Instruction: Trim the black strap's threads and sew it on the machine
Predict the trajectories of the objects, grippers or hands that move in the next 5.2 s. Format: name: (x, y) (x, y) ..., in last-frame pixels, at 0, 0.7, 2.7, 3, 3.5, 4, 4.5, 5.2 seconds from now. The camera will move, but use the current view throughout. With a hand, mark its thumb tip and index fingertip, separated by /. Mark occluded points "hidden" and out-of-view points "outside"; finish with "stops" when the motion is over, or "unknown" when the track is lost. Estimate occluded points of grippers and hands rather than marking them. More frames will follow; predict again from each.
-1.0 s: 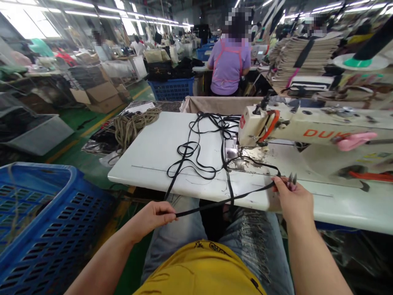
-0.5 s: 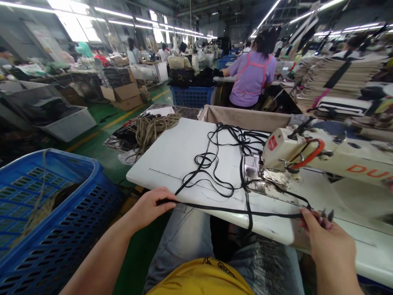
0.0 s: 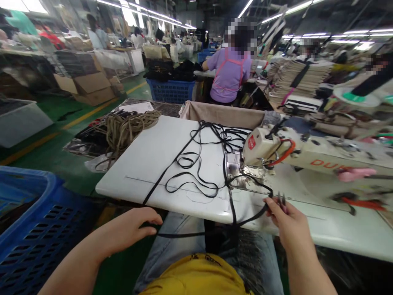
long black strap: (203, 234) (230, 203) (251, 203) (268, 211) (257, 206) (235, 203) (231, 201) (233, 203)
metal thread snips: (282, 202) (253, 220) hidden (276, 237) (280, 238) (249, 210) (239, 205) (241, 209)
left hand: (157, 227)/(164, 224) (234, 214)/(231, 215) (239, 168)/(247, 177) (267, 187)/(269, 199) (262, 190)/(256, 199) (237, 182)/(231, 194) (232, 178)/(229, 194) (236, 181)/(233, 196)
right hand: (267, 196)/(268, 203) (247, 220)/(245, 228) unknown

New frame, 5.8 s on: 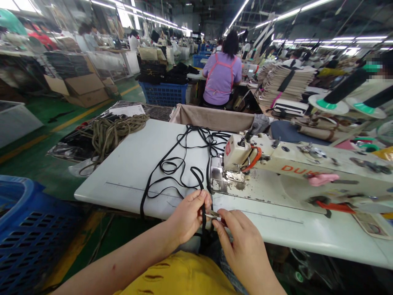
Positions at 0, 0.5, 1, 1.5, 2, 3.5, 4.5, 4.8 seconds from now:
long black strap: (203, 210) (204, 212) (210, 207) (203, 203) (203, 196) (196, 194) (173, 187) (191, 191)
metal thread snips: (214, 216) (218, 220) (222, 230) (238, 223) (238, 205) (221, 207) (222, 230) (236, 230)
left hand: (208, 188)/(207, 203) (210, 190)/(208, 205) (215, 193)/(213, 207) (200, 180)/(199, 192) (214, 204)/(213, 205) (200, 188)/(199, 200) (167, 145)/(169, 155) (197, 167)/(199, 173)
right hand: (218, 220)/(216, 214) (218, 223)/(217, 220) (222, 222)/(214, 216) (224, 215)/(224, 221) (221, 204)/(221, 210) (209, 210)/(211, 220) (210, 228)/(211, 244) (214, 220)/(212, 222)

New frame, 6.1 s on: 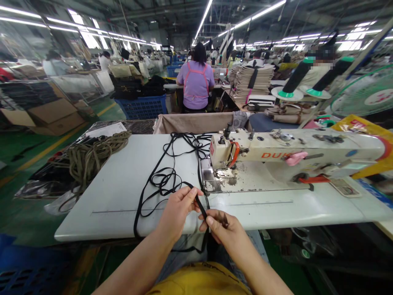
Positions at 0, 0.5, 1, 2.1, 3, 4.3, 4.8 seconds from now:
long black strap: (200, 205) (206, 206) (207, 209) (204, 204) (198, 200) hidden (183, 187)
metal thread snips: (222, 220) (229, 221) (227, 219) (239, 214) (220, 214) hidden hidden
left hand: (198, 187)/(201, 195) (206, 197)/(205, 203) (210, 202)/(208, 209) (205, 195)/(201, 200) (198, 188)/(196, 194) unknown
right hand: (207, 216)/(202, 221) (211, 214)/(210, 218) (217, 212)/(213, 218) (228, 205)/(225, 206) (209, 212)/(209, 216) unknown

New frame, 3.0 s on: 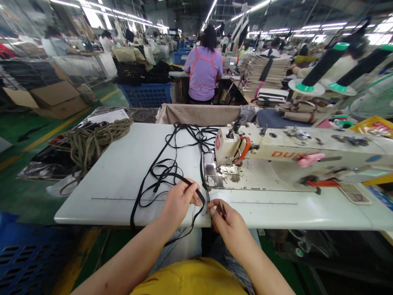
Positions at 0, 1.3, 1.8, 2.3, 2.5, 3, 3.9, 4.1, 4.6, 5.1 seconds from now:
long black strap: (200, 195) hidden (184, 180) (171, 167) (190, 183) (189, 194) (181, 191) (180, 192) (187, 187) (197, 195)
metal thread snips: (222, 211) hidden hidden hidden (227, 213) (220, 219) (229, 237) (231, 240) (223, 236) (221, 220)

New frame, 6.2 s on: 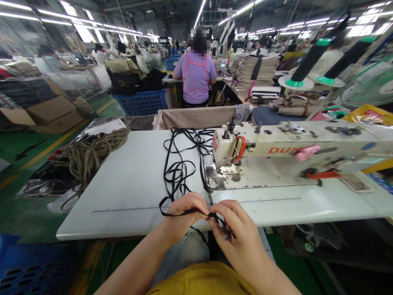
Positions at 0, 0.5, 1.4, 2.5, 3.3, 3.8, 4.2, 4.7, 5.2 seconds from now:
long black strap: (198, 211) (196, 212) (196, 211) (197, 201) (201, 201) (202, 200) (202, 201) (204, 202) (195, 195)
metal thread snips: (226, 230) (233, 226) (246, 215) (214, 213) (218, 215) (218, 214) (217, 212) (228, 215) (225, 207)
left hand: (209, 215)/(207, 215) (210, 218)/(207, 217) (210, 216)/(208, 214) (206, 205)/(206, 208) (209, 203)/(208, 208) (209, 203)/(208, 206) (210, 203)/(208, 207) (211, 204)/(210, 207) (201, 196)/(201, 198)
right hand: (216, 221)/(211, 219) (221, 217)/(214, 216) (227, 209)/(228, 218) (219, 219)/(216, 208) (217, 218)/(215, 215) (220, 217)/(217, 211) (219, 217)/(216, 211) (213, 211)/(212, 212) (218, 206)/(217, 211)

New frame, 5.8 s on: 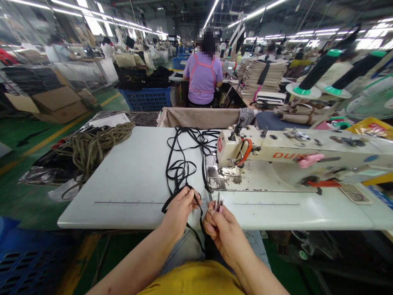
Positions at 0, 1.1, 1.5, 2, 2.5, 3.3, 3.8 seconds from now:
long black strap: (193, 195) (195, 195) (205, 211) (194, 206) (194, 203) (193, 202) (192, 201)
metal thread snips: (219, 204) (216, 219) (223, 211) (220, 211) (217, 206) (209, 219) (228, 233)
left hand: (196, 188)/(196, 197) (205, 197)/(204, 208) (208, 199)/(203, 211) (197, 188)/(197, 200) (186, 182)/(186, 193) (194, 178)/(197, 187) (183, 174)/(184, 184)
right hand: (209, 206)/(210, 211) (208, 220)/(212, 227) (212, 213)/(211, 220) (208, 213)/(211, 224) (202, 214)/(207, 223) (190, 220)/(191, 220) (208, 230)/(208, 243)

